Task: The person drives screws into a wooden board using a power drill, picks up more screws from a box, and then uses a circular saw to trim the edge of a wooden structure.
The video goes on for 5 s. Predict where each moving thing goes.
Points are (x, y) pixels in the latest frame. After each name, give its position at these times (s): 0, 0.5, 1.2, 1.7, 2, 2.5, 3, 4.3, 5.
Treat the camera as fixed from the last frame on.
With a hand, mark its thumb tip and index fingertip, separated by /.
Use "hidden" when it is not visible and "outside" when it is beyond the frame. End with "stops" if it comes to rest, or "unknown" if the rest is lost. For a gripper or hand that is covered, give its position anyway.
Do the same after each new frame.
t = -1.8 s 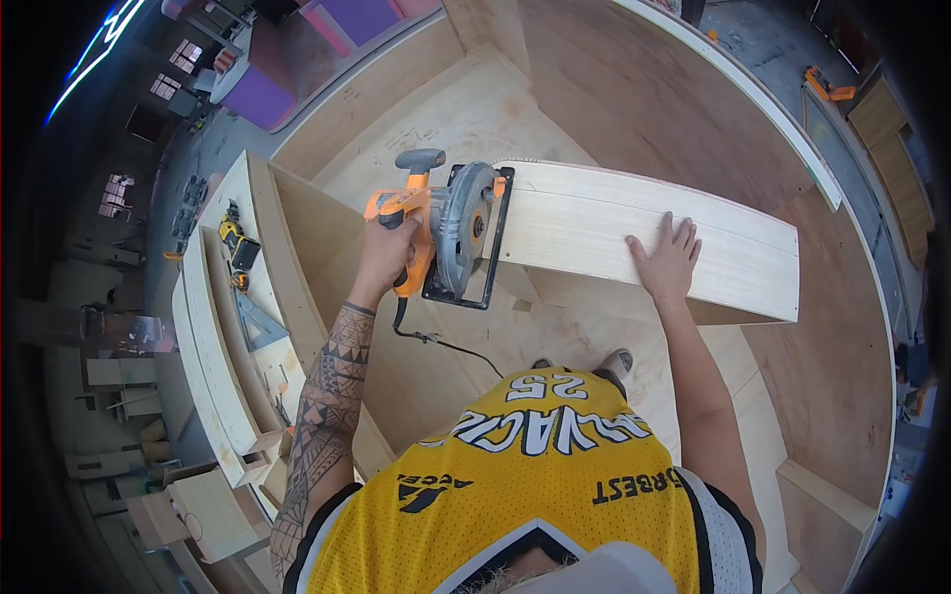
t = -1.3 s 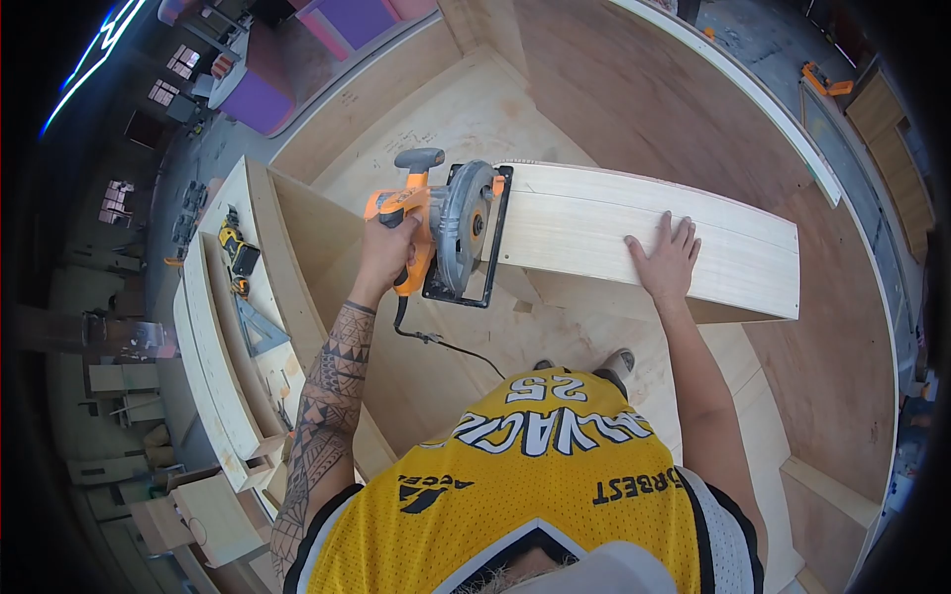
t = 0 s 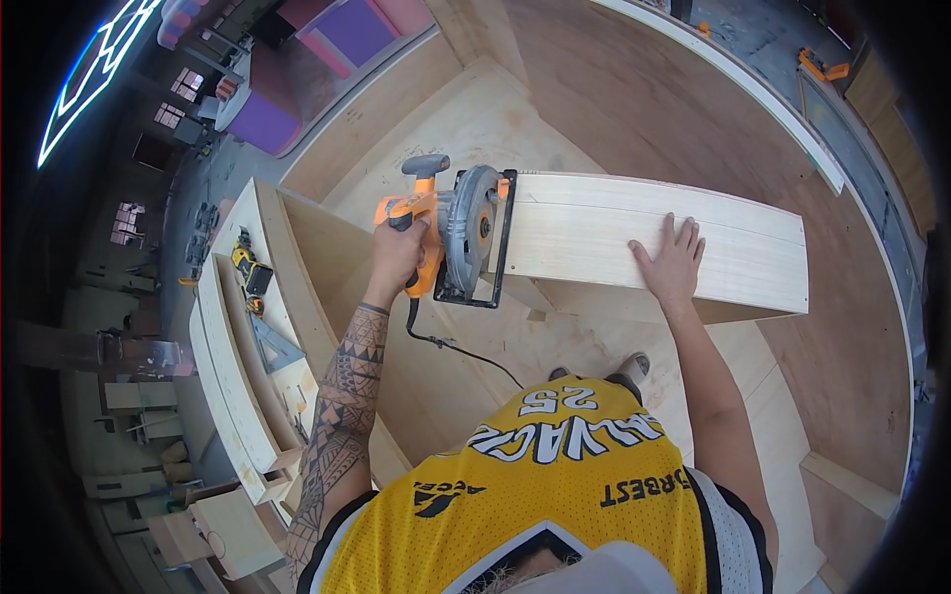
orange and grey circular saw: (453, 232) (454, 229) (453, 227) (455, 226) (454, 225) (455, 222) (456, 217) (509, 423) (576, 517)
long narrow plywood box frame: hidden hidden (644, 233) (645, 233) (646, 235) hidden hidden (661, 242) (651, 281)
left hand: (426, 214)/(423, 221) (425, 212)/(423, 210) (425, 209)/(424, 214) (426, 209)/(425, 213) (425, 213)/(429, 213) (425, 206)/(427, 207) (424, 193)/(425, 195) (482, 441)/(469, 433) (563, 524)/(555, 517)

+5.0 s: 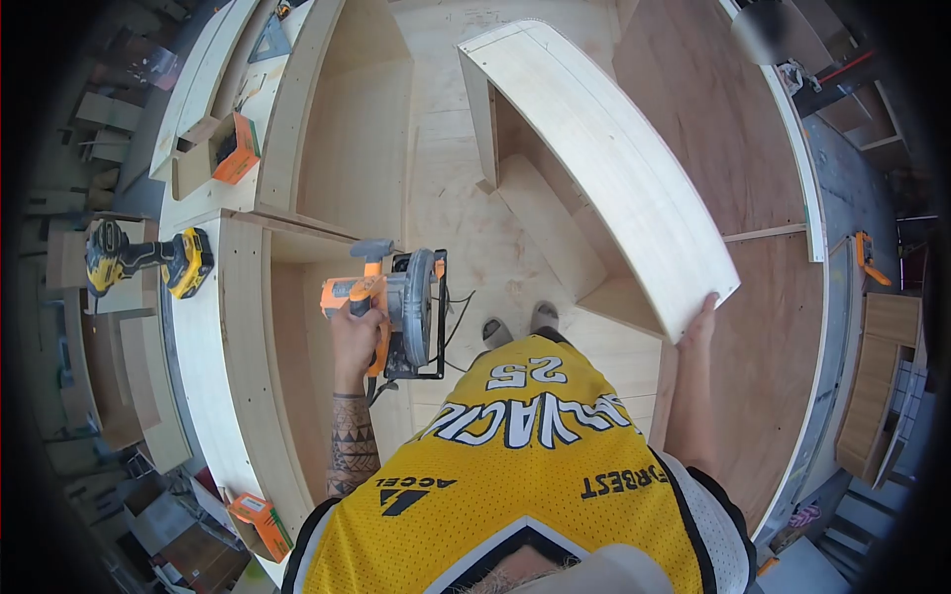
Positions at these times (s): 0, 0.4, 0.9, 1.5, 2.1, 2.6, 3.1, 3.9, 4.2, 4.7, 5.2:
orange and grey circular saw: (397, 312) (405, 362) (412, 432) (406, 461) (520, 478) (535, 466) (533, 458) (534, 451) stops
long narrow plywood box frame: (602, 166) (568, 193) (518, 203) (523, 237) (548, 239) (548, 239) (546, 237) (544, 228) stops
left hand: (380, 308)/(378, 299) (388, 366)/(383, 358) (390, 450)/(386, 443) (387, 479)/(383, 470) (494, 496)/(485, 486) (515, 466)/(508, 460) (513, 456)/(507, 454) (516, 446)/(510, 448) (515, 444)/(510, 447) stops
right hand: (714, 290)/(699, 283) (628, 323)/(598, 316) (525, 320)/(510, 325) (586, 331)/(596, 308) (593, 330)/(586, 314) (624, 357)/(620, 347) (579, 324)/(579, 309) stops

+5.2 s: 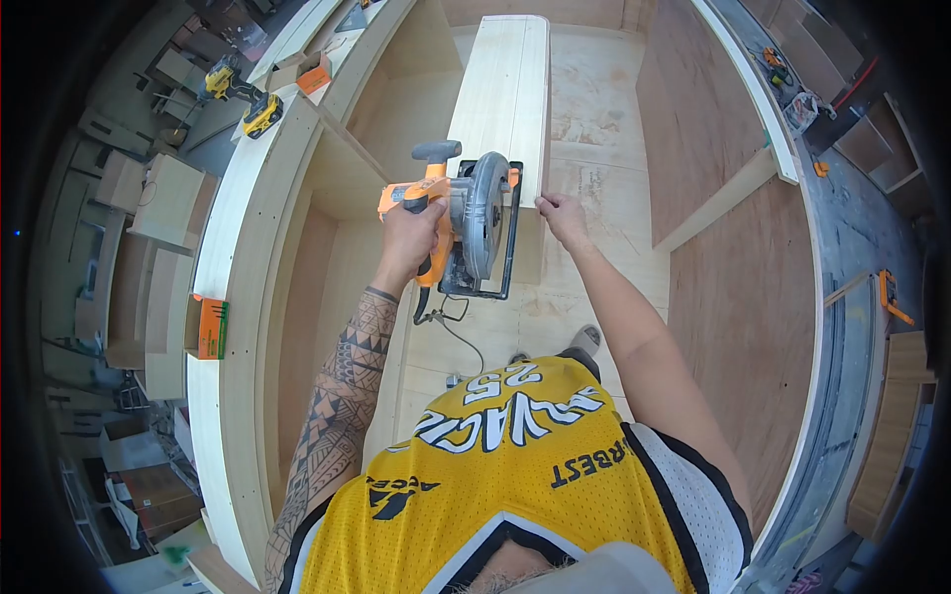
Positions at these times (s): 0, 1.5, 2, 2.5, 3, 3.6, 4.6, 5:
orange and grey circular saw: (461, 221) (463, 206) (464, 203) (466, 199) (469, 191) (467, 198) stops
left hand: (444, 198)/(440, 207) (446, 181)/(441, 195) (445, 175)/(443, 192) (448, 170)/(444, 186) (453, 166)/(449, 178) (450, 172)/(446, 183) stops
right hand: (537, 196)/(543, 192) (536, 199)/(539, 196) (537, 201)/(540, 197) (537, 202)/(541, 200) (539, 206)/(544, 202) (537, 219)/(542, 215) (534, 235)/(539, 230) (534, 241)/(539, 236)

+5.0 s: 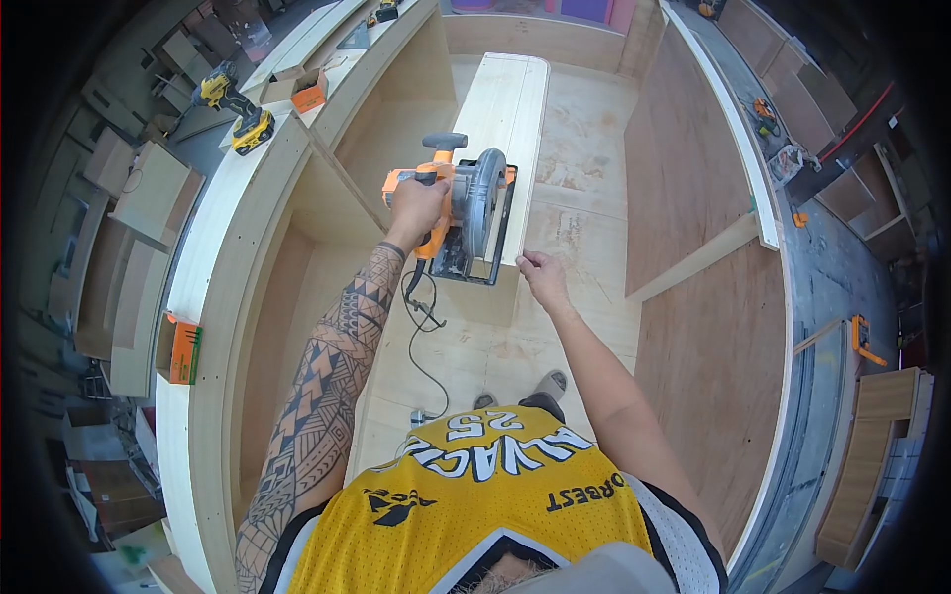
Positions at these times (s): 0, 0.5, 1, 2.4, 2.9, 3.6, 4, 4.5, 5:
long narrow plywood box frame: (501, 140) (506, 147) (507, 150) (499, 171) (502, 177) (498, 185) (496, 191) (496, 196) (494, 200)
right hand: (519, 256)/(522, 253) (518, 266)/(524, 261) (517, 278)/(523, 273) (509, 301)/(515, 294) (509, 309)/(511, 302) (507, 322)/(510, 314) (504, 328)/(509, 320) (502, 335)/(507, 327) (501, 341)/(506, 333)

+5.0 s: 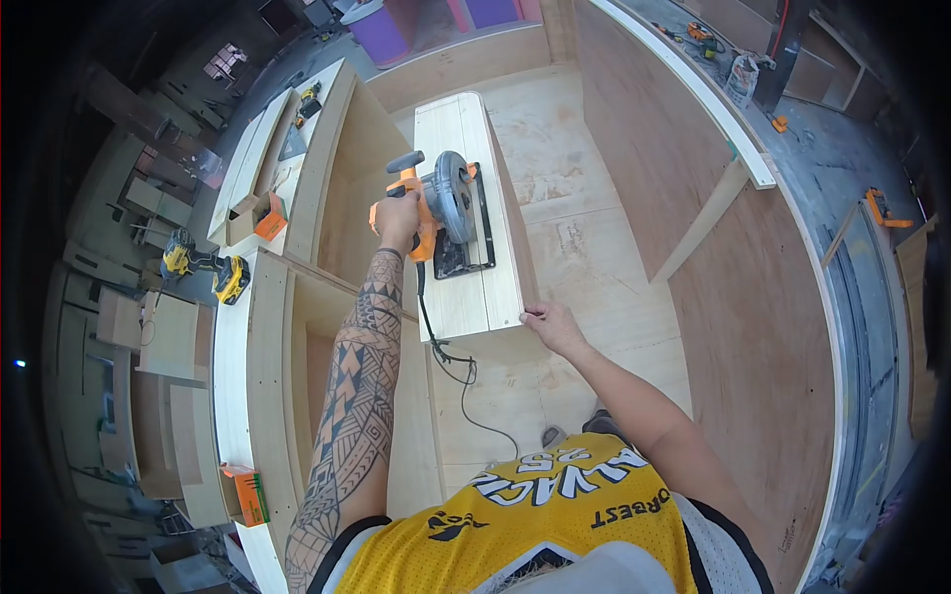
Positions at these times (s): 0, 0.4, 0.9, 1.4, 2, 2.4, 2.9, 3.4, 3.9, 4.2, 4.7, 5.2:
long narrow plywood box frame: (464, 195) (462, 199) (459, 205) (459, 213) (459, 218) (458, 219) (463, 222) (460, 224) (457, 228) (456, 231) (458, 237) (458, 242)
right hand: (523, 314)/(526, 306) (523, 320)/(526, 312) (524, 326)/(525, 318) (523, 336)/(526, 327) (522, 341)/(526, 335) (507, 300)/(519, 281) (514, 310)/(523, 289) (514, 318)/(522, 299) (513, 321)/(520, 298) (511, 326)/(521, 301) (513, 335)/(526, 312) (517, 344)/(526, 317)

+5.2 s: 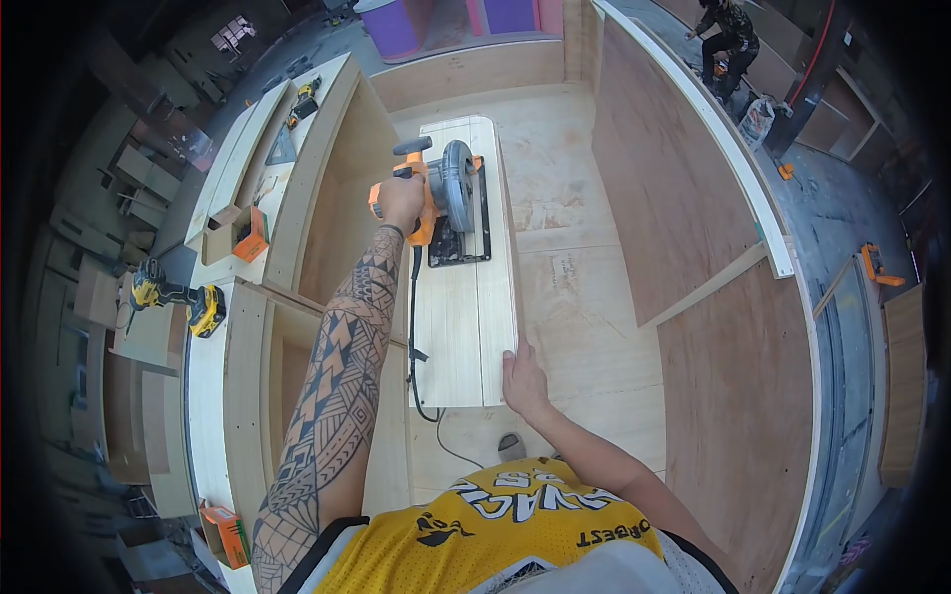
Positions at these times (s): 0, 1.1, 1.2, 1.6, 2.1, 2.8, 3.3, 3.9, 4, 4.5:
long narrow plywood box frame: (461, 244) (462, 258) (462, 258) (464, 264) (464, 272) (467, 281) (465, 287) (465, 294) stops
right hand: (511, 352)/(522, 326) (507, 374)/(521, 349) (508, 377)/(523, 352) (509, 382)/(524, 359) (508, 395)/(525, 371) (507, 412)/(526, 387) (506, 420)/(527, 392) (507, 431)/(526, 404) (507, 434)/(526, 407) (504, 443)/(525, 416)

